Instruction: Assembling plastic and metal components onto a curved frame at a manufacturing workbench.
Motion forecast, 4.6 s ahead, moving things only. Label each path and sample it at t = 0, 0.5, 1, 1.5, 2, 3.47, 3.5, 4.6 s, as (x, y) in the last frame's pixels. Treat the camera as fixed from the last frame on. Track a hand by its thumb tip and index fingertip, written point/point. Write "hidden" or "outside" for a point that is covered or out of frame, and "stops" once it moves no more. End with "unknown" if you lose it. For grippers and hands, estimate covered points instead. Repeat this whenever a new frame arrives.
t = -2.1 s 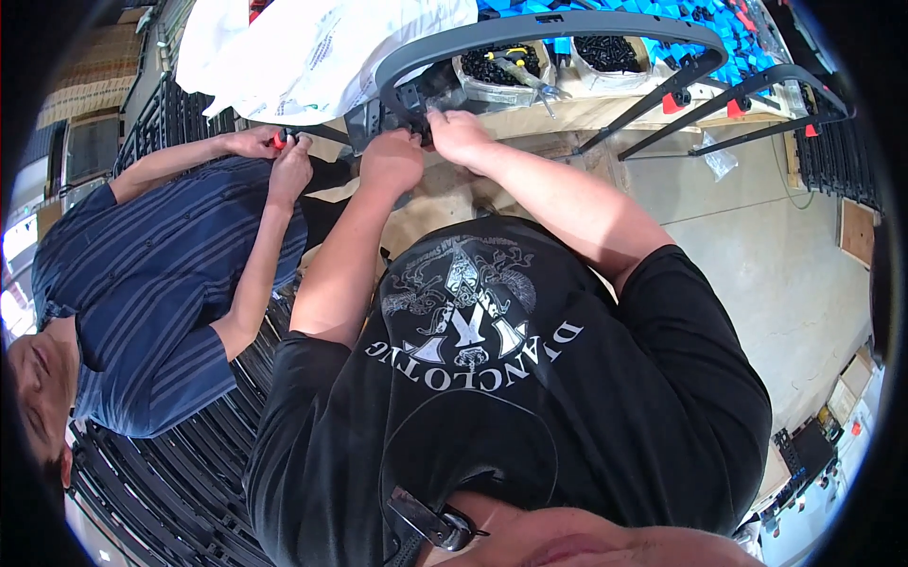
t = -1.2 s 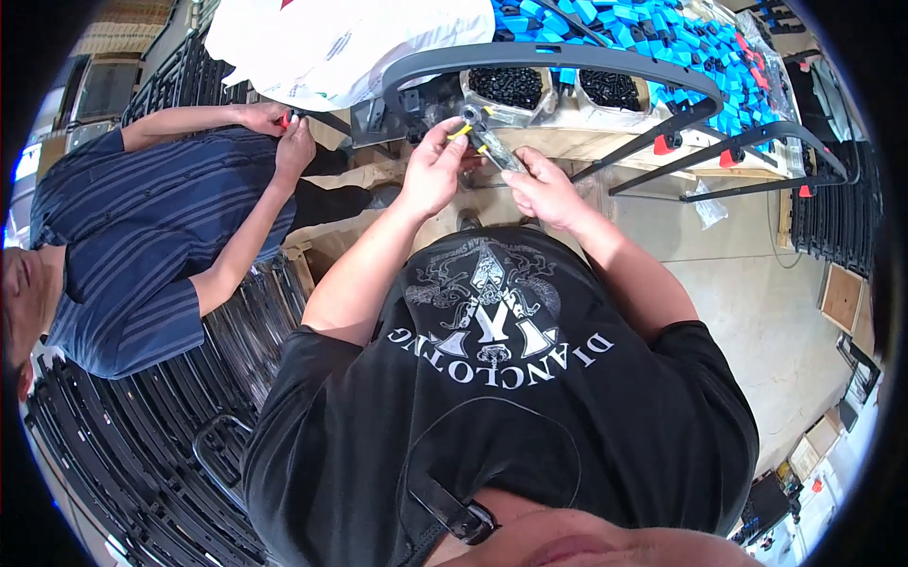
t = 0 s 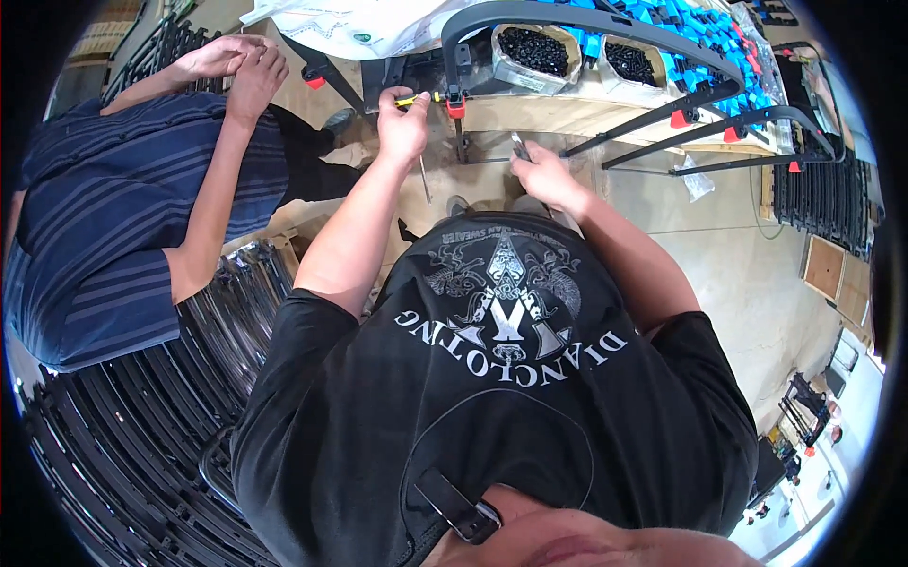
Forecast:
metal wrench with taped handle: (522, 152) (470, 151) (471, 121) (470, 151) (459, 145) (463, 153) (467, 153) (467, 128)
right hand: (512, 160)/(515, 162) (456, 123)/(458, 123) (461, 123)/(466, 125) (459, 124)/(458, 132) (452, 126)/(452, 135) (452, 135)/(459, 136) (450, 137)/(455, 141) (455, 151)/(468, 132)

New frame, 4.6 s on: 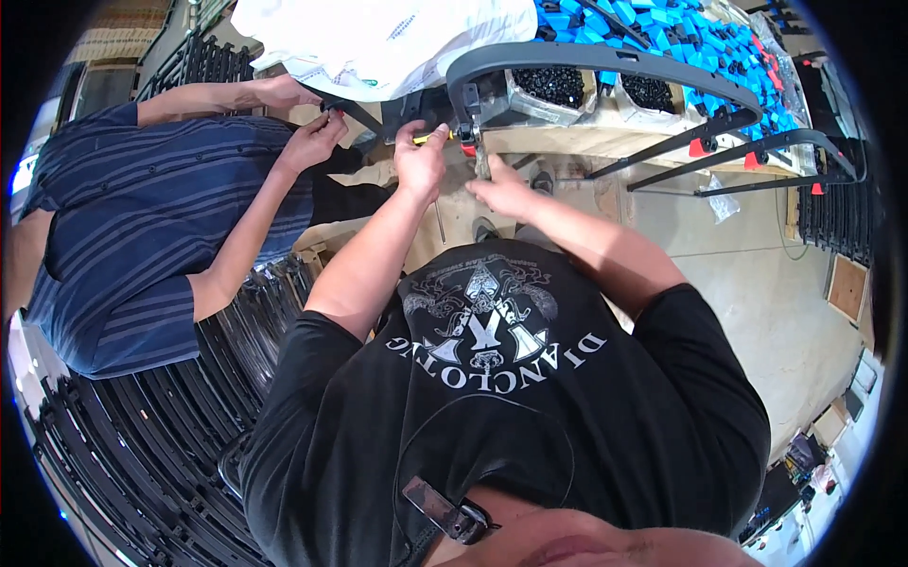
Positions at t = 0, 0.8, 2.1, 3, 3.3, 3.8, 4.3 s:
yellow and black T-handle hex key: (424, 139) (427, 144) (733, 176) (711, 147) (712, 143) stops
metal wrench with taped handle: (482, 163) (499, 160) (666, 164) (701, 175) (704, 180) (696, 137) (695, 188)
left hand: (444, 130)/(429, 129) (455, 150)/(445, 156) (681, 157)/(669, 144) (712, 155)/(708, 159) (716, 160)/(711, 160) (710, 161)/(704, 169) (703, 172)/(697, 174)
right hand: (470, 187)/(484, 165) (488, 169)/(491, 168) (730, 173)/(723, 173) (722, 136)/(706, 143) (725, 137)/(707, 136) (721, 138)/(710, 152) (716, 135)/(701, 151)

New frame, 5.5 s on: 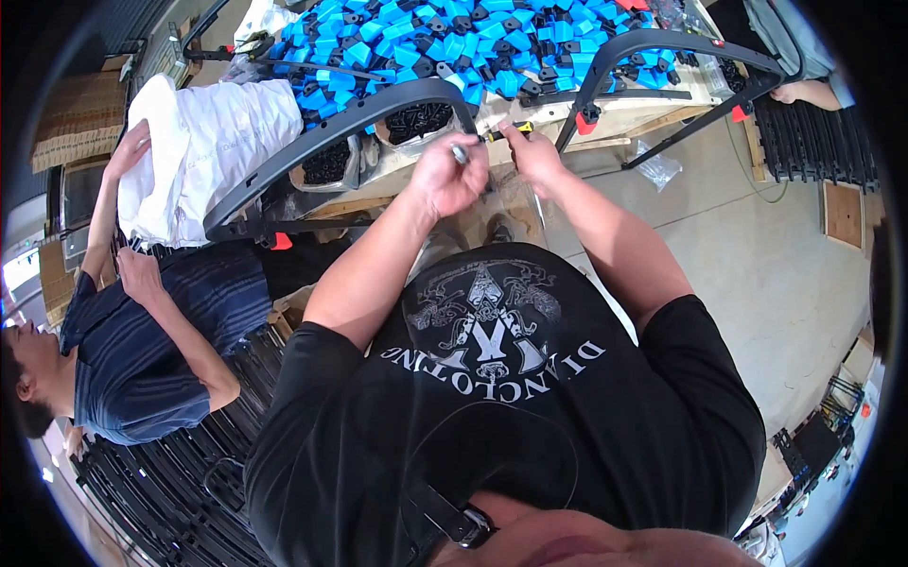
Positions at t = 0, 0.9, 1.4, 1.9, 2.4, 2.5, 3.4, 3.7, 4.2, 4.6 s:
yellow and black T-handle hex key: (521, 130) (516, 129) (516, 127) (520, 132) (516, 130) (512, 132) (550, 135) (484, 188) (321, 159) (321, 159)
metal wrench with taped handle: (461, 155) (479, 194) (483, 190) (484, 187) (445, 184) (401, 177) (303, 189) (296, 191) stops
left hand: (489, 163)/(496, 175) (487, 182)/(478, 188) (492, 177)/(490, 184) (494, 181)/(472, 172) (456, 182)/(451, 184) (411, 186)/(407, 180) (332, 195)/(325, 191) (340, 219)/(333, 214) (296, 243)/(291, 244) (287, 220)/(276, 220)
right hand: (503, 125)/(509, 152) (501, 125)/(509, 151) (499, 125)/(510, 147) (510, 180)/(515, 182) (517, 152)/(533, 126) (497, 148)/(506, 115) (539, 144)/(551, 129) (481, 194)/(493, 183) (357, 192)/(370, 196) (479, 157)/(511, 146)

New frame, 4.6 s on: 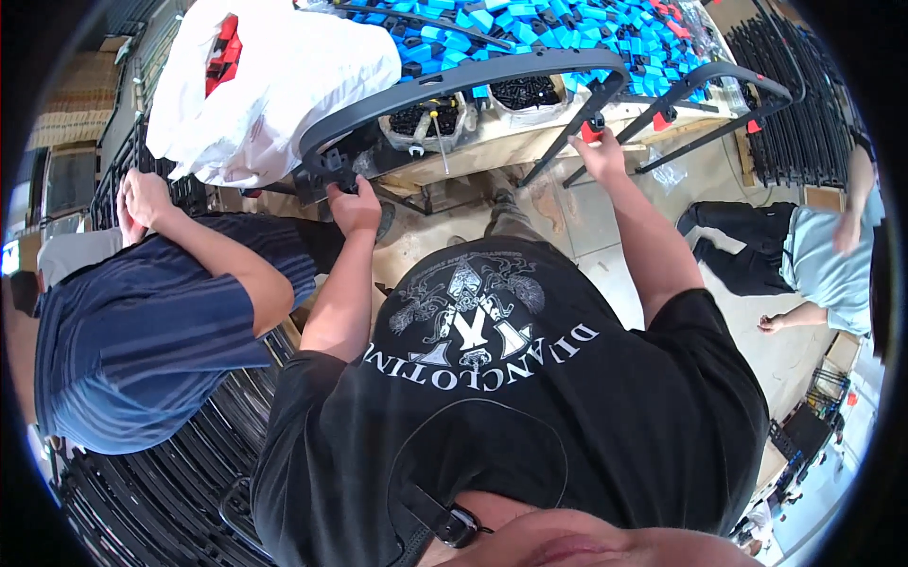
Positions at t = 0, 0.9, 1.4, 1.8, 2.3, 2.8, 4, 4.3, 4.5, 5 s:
curved black metal handle frame with red levers: (447, 79) (452, 90) (451, 105) (450, 111) (457, 106) (442, 93) stops
left hand: (365, 174)/(345, 175) (370, 193)/(365, 205) (370, 196)/(351, 193) (381, 211)/(362, 187) (382, 194)/(369, 183) (372, 228)/(356, 219) (311, 30)/(307, 30) (326, 25)/(319, 23) (329, 25)/(322, 25) (323, 13)/(322, 12)
right hand: (579, 141)/(601, 138) (603, 124)/(600, 138) (582, 136)/(595, 133) (577, 137)/(579, 120) (621, 128)/(623, 104) (423, 31)/(427, 24) (452, 48)/(431, 49) stops

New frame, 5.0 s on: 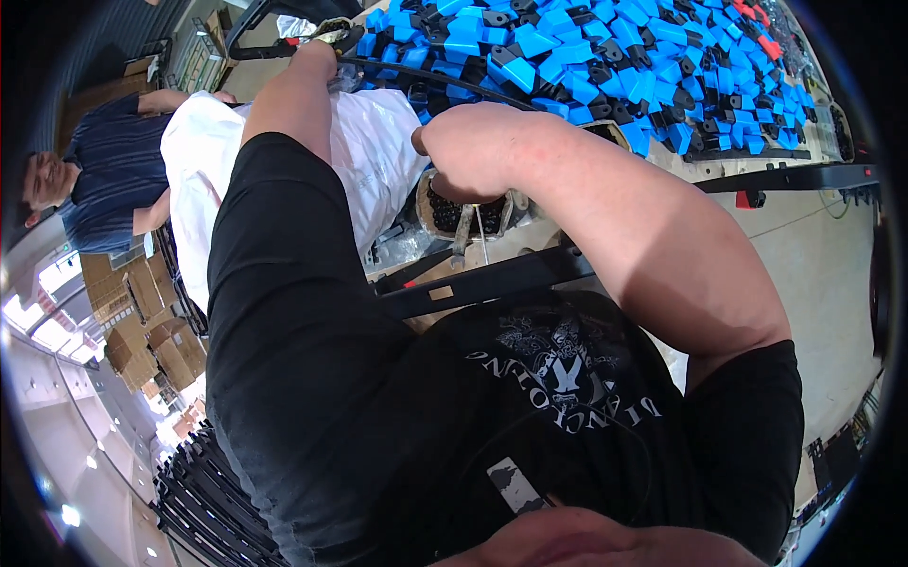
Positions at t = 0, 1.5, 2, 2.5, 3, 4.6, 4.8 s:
curved black metal handle frame with red levers: (461, 289) (461, 289) (461, 289) (461, 289) (494, 240) (541, 220) (542, 215)
small red plastic button: hidden hidden (457, 292) (424, 352) (429, 287) hidden hidden
left hand: (324, 66)/(324, 62) (402, 233)/(405, 223) (472, 292)/(462, 284) (435, 353)/(423, 348) (442, 301)/(430, 280) (567, 277)/(523, 220) (562, 247)/(519, 199)
right hand: (457, 181)/(442, 157) (464, 153)/(466, 145) (478, 116)/(485, 110) (547, 181)/(570, 130) (582, 208)/(607, 183) (584, 213)/(612, 188) (590, 198)/(610, 178)

